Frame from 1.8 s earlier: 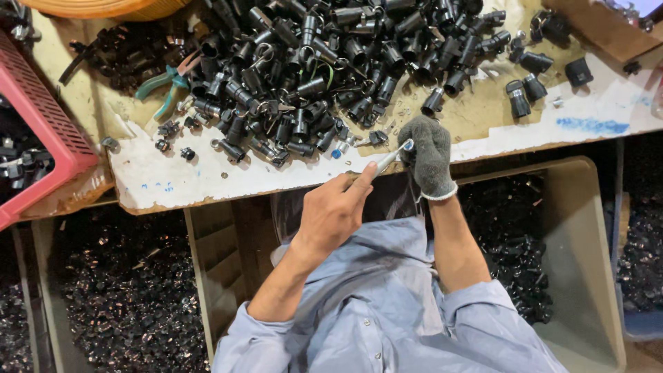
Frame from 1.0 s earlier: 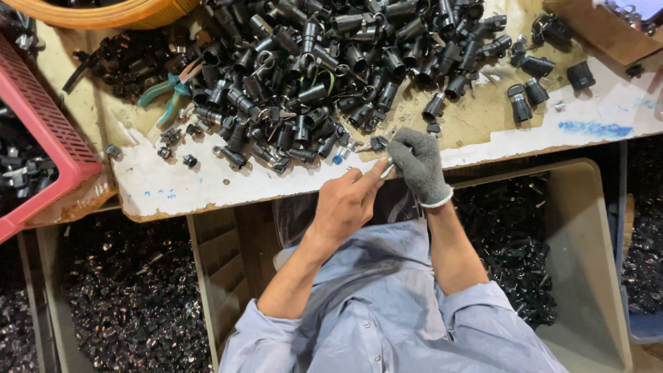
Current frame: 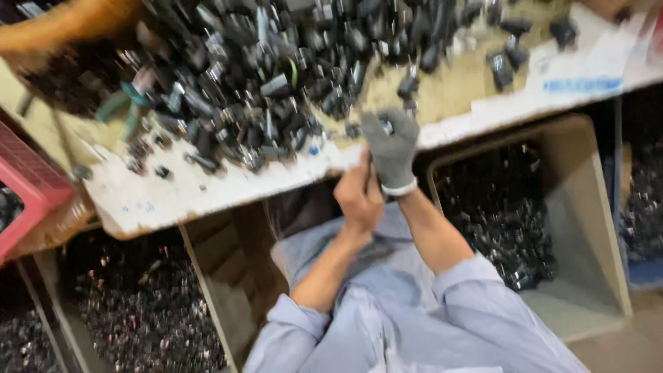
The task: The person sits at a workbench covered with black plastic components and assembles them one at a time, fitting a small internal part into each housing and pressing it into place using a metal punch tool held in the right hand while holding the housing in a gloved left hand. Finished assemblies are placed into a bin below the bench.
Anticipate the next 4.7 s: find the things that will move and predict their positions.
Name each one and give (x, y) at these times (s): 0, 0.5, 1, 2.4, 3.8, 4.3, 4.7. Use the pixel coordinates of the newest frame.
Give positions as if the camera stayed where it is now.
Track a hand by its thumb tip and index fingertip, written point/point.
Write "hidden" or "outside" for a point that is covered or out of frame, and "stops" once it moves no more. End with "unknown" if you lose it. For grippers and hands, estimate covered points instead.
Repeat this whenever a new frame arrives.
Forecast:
slim grey metal punch tool: (370, 172) (364, 155) (366, 152) (366, 157) (319, 168) (304, 198) (347, 195)
black cylindrical lock housing: (386, 126) (385, 143) (377, 147) (386, 118) (412, 126) (404, 153) (388, 160)
left hand: (372, 166)/(367, 143) (357, 180)/(359, 156) (359, 174)/(363, 151) (363, 167)/(360, 148) (324, 174)/(319, 151) (310, 205)/(298, 187) (346, 213)/(340, 194)
right hand: (366, 111)/(373, 120) (424, 127)/(369, 124) (380, 123)/(366, 139) (366, 117)/(376, 113) (401, 139)/(410, 114) (389, 155)/(392, 149) (359, 157)/(377, 156)

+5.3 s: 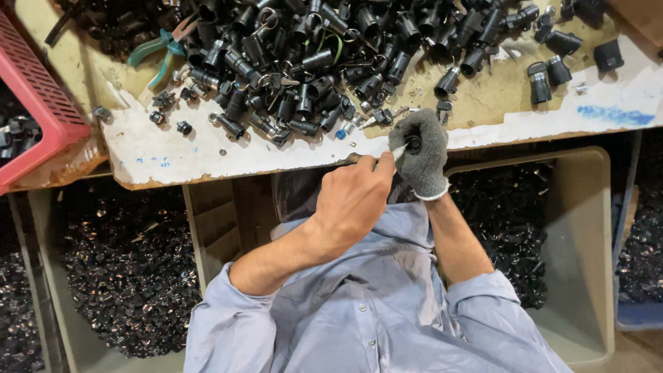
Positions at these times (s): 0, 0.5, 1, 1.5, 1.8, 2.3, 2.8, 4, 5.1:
slim grey metal punch tool: (394, 156) (398, 155) (399, 157) (406, 154) (400, 157) (392, 162) (383, 168) hidden (377, 145)
black cylindrical lock housing: (412, 143) (412, 144) (413, 145) (418, 144) (420, 146) (413, 145) (406, 145) hidden (388, 131)
left hand: (376, 183)/(384, 156) (384, 185)/(389, 156) (389, 188)/(391, 157) (392, 181)/(396, 153) (407, 144)/(398, 139) (419, 133)/(424, 123) (376, 188)/(383, 160) (406, 144)/(411, 128) (378, 159)/(377, 139)
right hand: (394, 130)/(407, 129) (392, 134)/(405, 132) (393, 131)/(404, 131) (399, 135)/(410, 131) (405, 131)/(414, 127) (404, 131)/(408, 122) (389, 135)/(400, 131) (400, 135)/(411, 126) (357, 132)/(380, 111)

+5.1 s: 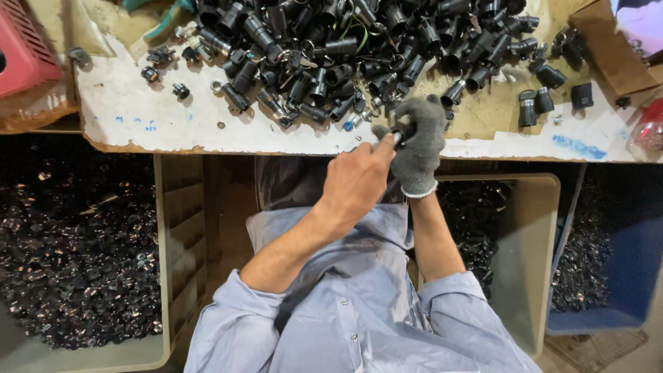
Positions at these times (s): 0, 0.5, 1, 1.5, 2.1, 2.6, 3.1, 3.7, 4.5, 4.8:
slim grey metal punch tool: (392, 141) (375, 143) (395, 149) (434, 150) (414, 162) (376, 178) (396, 122) (380, 124) (360, 126) (360, 126)
black cylindrical lock housing: (405, 130) (417, 120) (424, 124) (448, 130) (436, 137) (465, 118) (467, 120) (447, 116) (439, 98) (438, 97)
left hand: (391, 154)/(391, 136) (382, 147)/(383, 129) (398, 153)/(399, 134) (428, 167)/(428, 146) (424, 171)/(416, 159) (381, 182)/(372, 185) (388, 125)/(396, 105) (440, 129)/(458, 103) (428, 113)/(438, 88) (427, 110)/(437, 85)
right hand: (372, 126)/(402, 109) (439, 130)/(441, 97) (450, 113)/(433, 111) (480, 111)/(456, 117) (470, 115)/(443, 122) (501, 106)/(473, 110) (497, 106)/(480, 106) (468, 99)/(462, 92) (544, 107)/(537, 101) outside

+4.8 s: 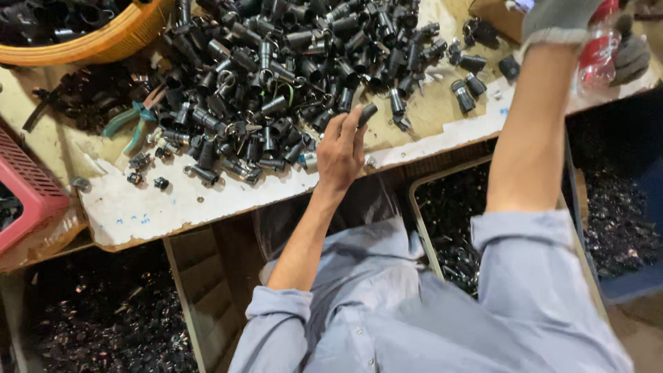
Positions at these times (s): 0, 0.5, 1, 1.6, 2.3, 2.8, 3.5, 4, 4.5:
slim grey metal punch tool: (310, 160) hidden hidden (310, 157) (321, 159) (250, 147) stops
black cylindrical lock housing: (366, 114) (327, 114) (330, 111) hidden hidden hidden hidden hidden hidden
black cylindrical lock housing: hidden hidden hidden hidden hidden hidden (370, 90) (354, 161) (357, 161)
left hand: (363, 127)/(358, 105) (330, 125)/(315, 109) (332, 127)/(317, 109) (260, 147)/(264, 142) (305, 171)/(300, 158) (247, 171)/(234, 165) (241, 172)/(227, 167) stops
right hand: outside (347, 161)/(342, 137) (333, 159)/(322, 143) (325, 160)/(321, 139) (348, 139)/(351, 129) (320, 131)/(308, 117) (345, 97)/(361, 81) (330, 148)/(342, 146) (340, 143)/(347, 149)

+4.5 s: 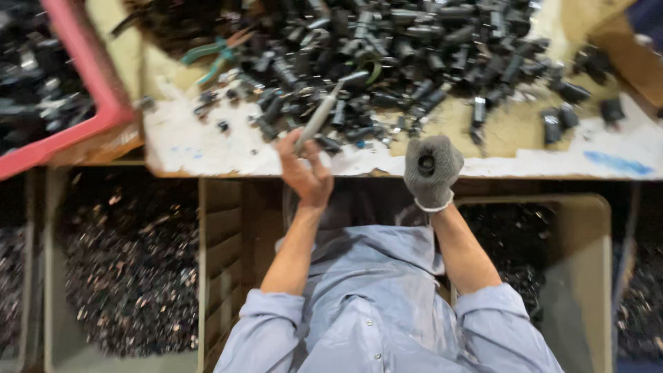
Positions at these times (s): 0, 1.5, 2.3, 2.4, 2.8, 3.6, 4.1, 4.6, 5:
slim grey metal punch tool: (317, 120) (190, 102) stops
black cylindrical lock housing: (426, 165) (418, 144) (418, 147) (417, 150) (411, 155) (404, 155) (403, 146) (409, 154) (415, 161)
handful of small black and metal switch inserts: hidden hidden (225, 102) (283, 137) (357, 143) (390, 152) (383, 152) (310, 148) (316, 154)
left hand: (308, 141)/(295, 131) (248, 96)/(225, 73) (206, 95)/(207, 74) (267, 116)/(276, 104) (372, 144)/(370, 130) (416, 154)/(413, 144) (407, 148)/(412, 140) (307, 118)/(315, 111) (305, 137)/(318, 137)
right hand: (414, 141)/(420, 149) (406, 127)/(417, 134) (407, 129)/(415, 134) (409, 134)/(414, 137) (399, 138)/(415, 135) (397, 154)/(410, 129) (387, 155)/(412, 126) (409, 153)/(410, 140) (407, 150)/(415, 142)

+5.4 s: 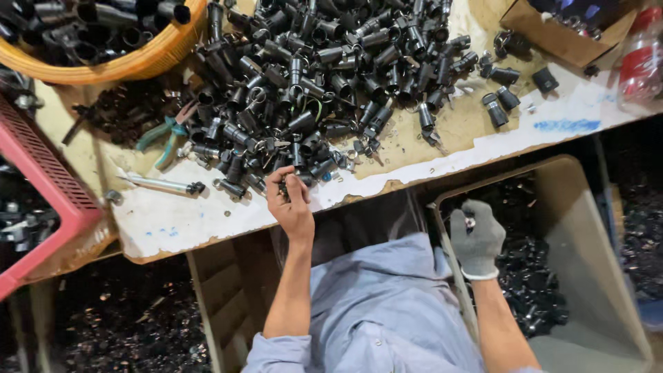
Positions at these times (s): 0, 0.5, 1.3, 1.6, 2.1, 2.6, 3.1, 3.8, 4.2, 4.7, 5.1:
black cylindrical lock housing: hidden hidden hidden (401, 103) (382, 195) (368, 181) (367, 178) (402, 197) (423, 208) hidden hidden
handful of small black and metal switch inserts: (285, 189) (285, 192) (288, 196) (287, 195) (289, 195) (326, 197) (344, 191) (308, 220) (325, 258) (337, 264) (347, 268)
left hand: (291, 176)/(292, 171) (291, 178)/(290, 176) (298, 180)/(295, 185) (299, 179)/(294, 184) (299, 180)/(296, 183) (347, 185)/(340, 180) (369, 179)/(369, 171) (288, 210)/(296, 201) (320, 240)/(329, 237) (354, 235)/(350, 236) (351, 258)/(347, 262)
right hand: (457, 209)/(465, 205) (420, 186)/(424, 180) (358, 117)/(372, 114) (391, 119)/(391, 99) (360, 185)/(371, 192) (355, 176)/(363, 169) (360, 177)/(361, 161) (374, 172)/(371, 174) (413, 199)/(412, 197) (438, 193)/(443, 188) (382, 85)/(394, 64)

